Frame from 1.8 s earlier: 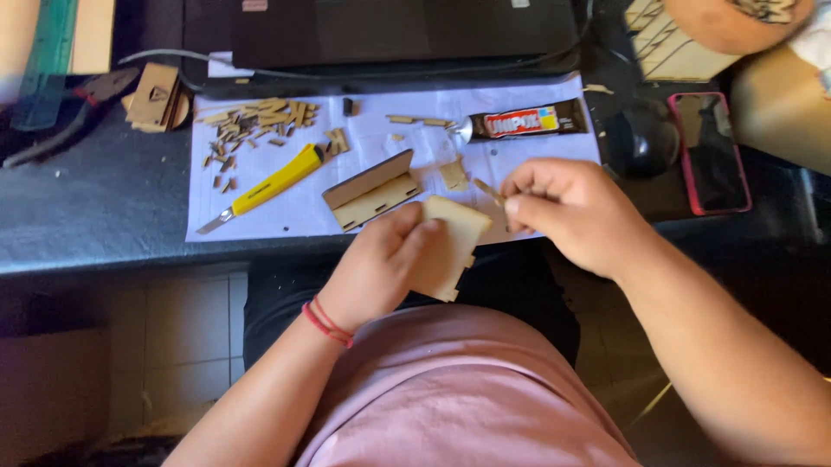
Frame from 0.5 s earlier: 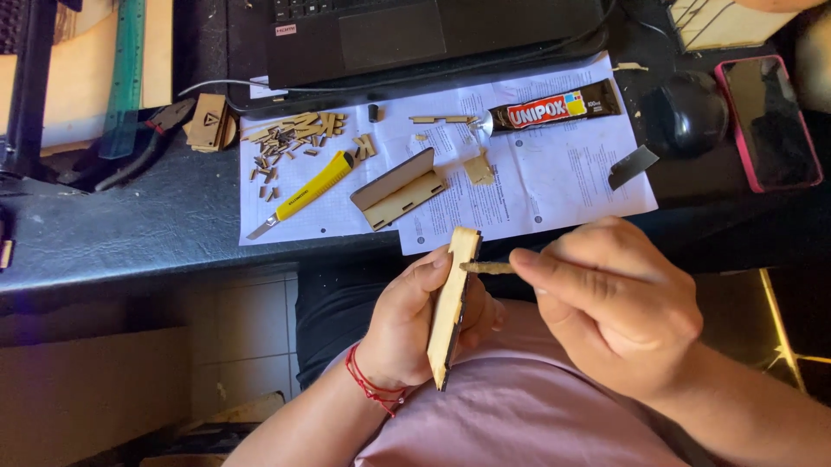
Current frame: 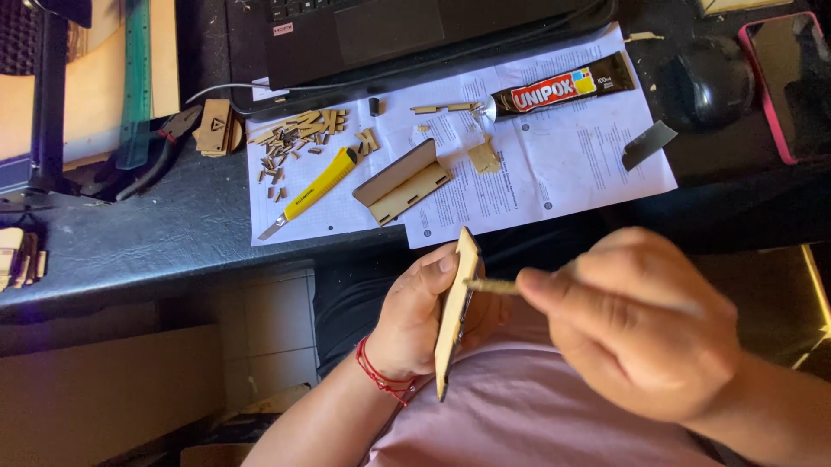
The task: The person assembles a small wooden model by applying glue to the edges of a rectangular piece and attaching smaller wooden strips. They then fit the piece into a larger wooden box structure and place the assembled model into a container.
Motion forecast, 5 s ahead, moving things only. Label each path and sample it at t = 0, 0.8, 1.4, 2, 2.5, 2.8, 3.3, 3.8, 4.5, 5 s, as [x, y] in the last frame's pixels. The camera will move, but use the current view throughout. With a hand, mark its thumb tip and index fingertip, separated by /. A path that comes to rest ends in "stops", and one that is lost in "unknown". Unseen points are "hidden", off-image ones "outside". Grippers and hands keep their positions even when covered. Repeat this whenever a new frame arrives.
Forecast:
engraved wooden panel with tabs: [454, 311] [456, 317] [465, 324] [454, 305] [418, 285] [427, 285] [440, 291] [443, 298] [437, 305] [440, 304]
glue-stained wooden applicator stick: [496, 287] [511, 292] [527, 291] [566, 232] [518, 266] [492, 285] [450, 314] [453, 323] [453, 356] [449, 352]
left hand: [456, 255]/[475, 287] [460, 260]/[467, 301] [465, 266]/[479, 307] [446, 255]/[456, 306] [403, 245]/[420, 298] [403, 248]/[433, 285] [415, 249]/[442, 267] [427, 251]/[449, 283] [424, 253]/[445, 293] [428, 253]/[447, 292]
right hand: [550, 286]/[531, 273] [559, 292]/[542, 280] [569, 295]/[562, 284] [605, 226]/[612, 229] [557, 110]/[557, 107] [595, 215]/[583, 199] [484, 322]/[465, 302] [489, 331]/[470, 310] [491, 367]/[464, 344] [492, 382]/[465, 348]

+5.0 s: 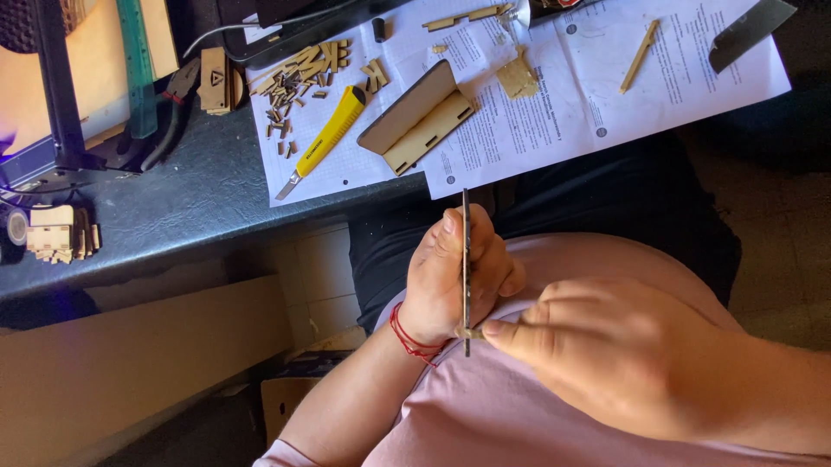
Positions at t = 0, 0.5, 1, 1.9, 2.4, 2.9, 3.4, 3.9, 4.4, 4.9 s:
engraved wooden panel with tabs: [466, 272] [461, 269] [465, 265] [476, 269] [483, 270] [480, 271] [475, 267] [464, 254] [367, 201] [407, 192]
glue-stained wooden applicator stick: [473, 333] [472, 327] [482, 287] [485, 294] [496, 295] [505, 303] [492, 313] [534, 197] [564, 111] [513, 114]
left hand: [449, 215]/[475, 257] [438, 212]/[468, 252] [448, 209]/[475, 255] [459, 214]/[475, 266] [466, 216]/[487, 264] [465, 214]/[481, 266] [457, 211]/[481, 259] [443, 200]/[472, 238] [352, 215]/[353, 196] [397, 215]/[398, 183]
right hand: [524, 366]/[491, 329] [523, 339]/[490, 315] [530, 316]/[507, 284] [537, 310]/[513, 282] [545, 304]/[527, 281] [545, 316]/[536, 289] [534, 327]/[515, 299] [605, 316]/[589, 322] [593, 109]/[581, 79] [543, 273]/[570, 247]

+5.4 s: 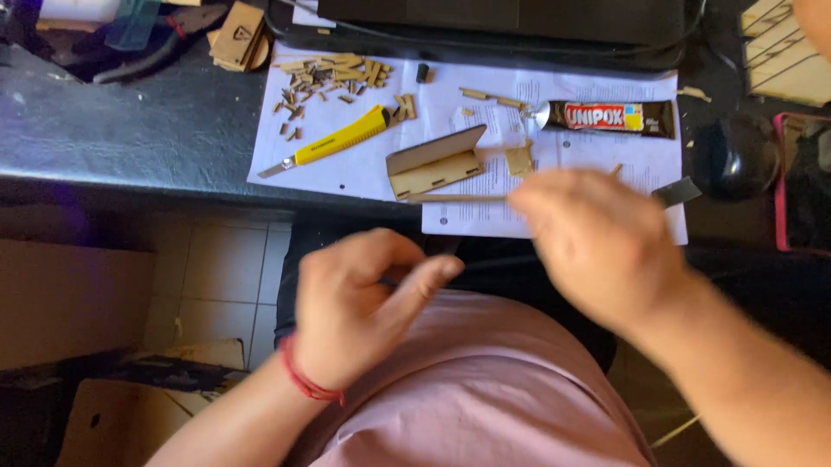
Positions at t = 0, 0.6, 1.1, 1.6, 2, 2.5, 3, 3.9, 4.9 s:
engraved wooden panel with tabs: [465, 198] [449, 167] [450, 167] [452, 168] [453, 170] [452, 169] [448, 172] [445, 173] [429, 187]
slotted wooden base with upright wall: [435, 162] [435, 162] [435, 162] [435, 162] [435, 162] [435, 162] [435, 162] [435, 162] [428, 126]
left hand: [453, 256]/[423, 273] [419, 178]/[404, 185] [417, 176]/[401, 184] [417, 175]/[402, 185] [421, 178]/[405, 184] [420, 174]/[408, 181] [421, 179]/[410, 183] [414, 180]/[405, 181] [370, 174]/[382, 168]
right hand: [519, 200]/[511, 198] [486, 148]/[481, 146] [481, 148]/[477, 144] [482, 150]/[478, 146] [482, 151]/[481, 150] [485, 147]/[481, 149] [498, 144]/[472, 152] [498, 154]/[468, 151] [499, 268]/[552, 120]

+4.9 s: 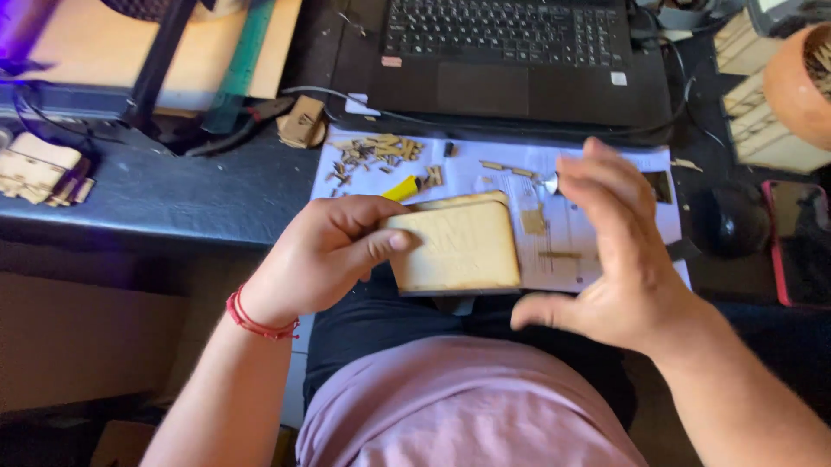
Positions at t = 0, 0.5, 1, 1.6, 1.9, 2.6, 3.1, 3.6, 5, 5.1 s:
engraved wooden panel with tabs: [454, 248] [512, 368] [505, 390] [506, 412] [505, 411] [514, 403] [508, 409] [510, 399] [501, 346] [508, 349]
slotted wooden base with upright wall: [454, 201] [507, 304] [500, 327] [497, 344] [493, 346] [504, 338] [502, 343] [507, 336] [519, 289] [527, 295]
left hand: [408, 237]/[416, 232] outside/[449, 258] [481, 464]/[466, 327] outside/[464, 350] outside/[461, 349] outside/[471, 343] outside/[469, 354] [483, 465]/[476, 341] [499, 402]/[462, 312] [505, 398]/[471, 320]
right hand: [514, 317]/[552, 199] [517, 434]/[559, 312] [515, 454]/[545, 326] [521, 465]/[549, 362] outside/[554, 369] [521, 448]/[561, 358] outside/[549, 352] outside/[550, 341] [572, 434]/[566, 282] [549, 400]/[550, 291]

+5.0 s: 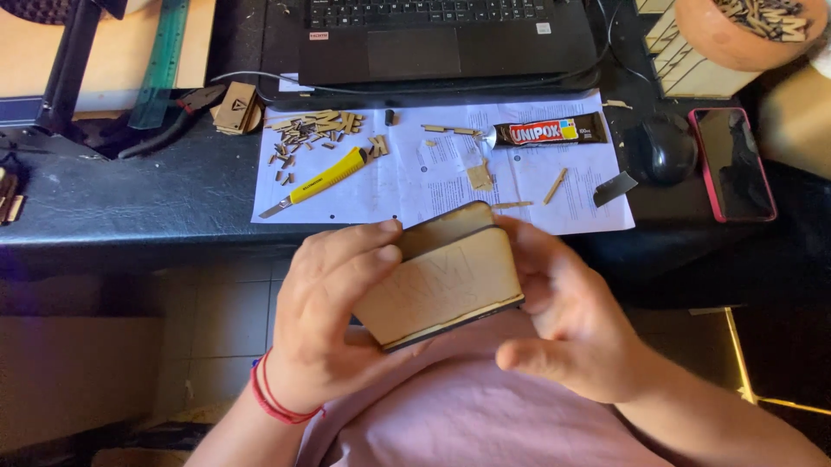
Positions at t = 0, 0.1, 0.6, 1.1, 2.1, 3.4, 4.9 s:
engraved wooden panel with tabs: [439, 287] [448, 290] [427, 298] [452, 311] [428, 283] [370, 255] [394, 300]
slotted wooden base with upright wall: [445, 227] [456, 234] [468, 321] [485, 309] [458, 272] [406, 246] [358, 288]
glue-stained wooden applicator stick: [513, 205] [513, 205] [513, 205] [513, 205] [513, 205] [509, 195] [385, 216]
left hand: [443, 339]/[392, 256] [449, 334]/[401, 262] [371, 421]/[416, 232] [456, 399]/[451, 239] [468, 353]/[436, 242] [342, 265]/[407, 238] [352, 327]/[424, 286]
right hand: [510, 354]/[498, 221] [492, 332]/[488, 234] [516, 323]/[499, 173] [486, 296]/[444, 195] [471, 338]/[502, 170] [534, 211]/[520, 201] [424, 185]/[399, 205]

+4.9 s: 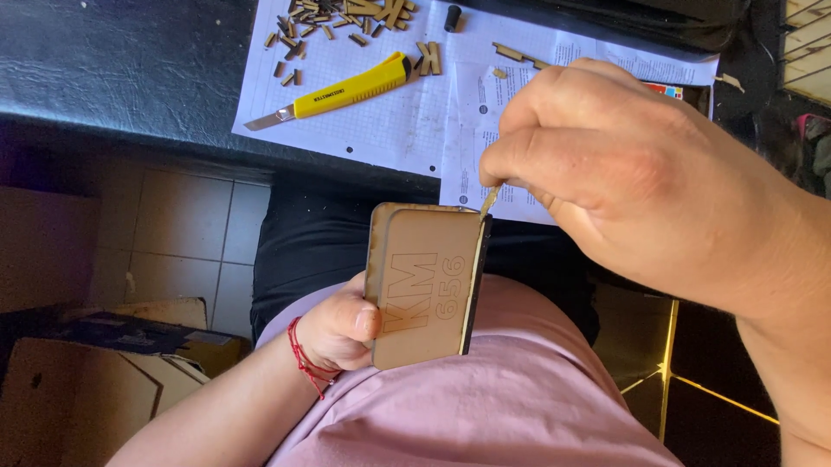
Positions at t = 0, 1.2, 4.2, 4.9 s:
engraved wooden panel with tabs: [428, 285] [436, 288] [467, 118] [544, 196]
slotted wooden base with upright wall: [382, 259] [387, 264] [503, 113] [597, 188]
glue-stained wooden applicator stick: [490, 200] [474, 328] hidden hidden
left hand: [377, 322]/[460, 267] [390, 329]/[474, 269] [528, 185]/[452, 75] [600, 295]/[562, 127]
right hand: [531, 150]/[491, 175] [499, 303]/[480, 310] unknown

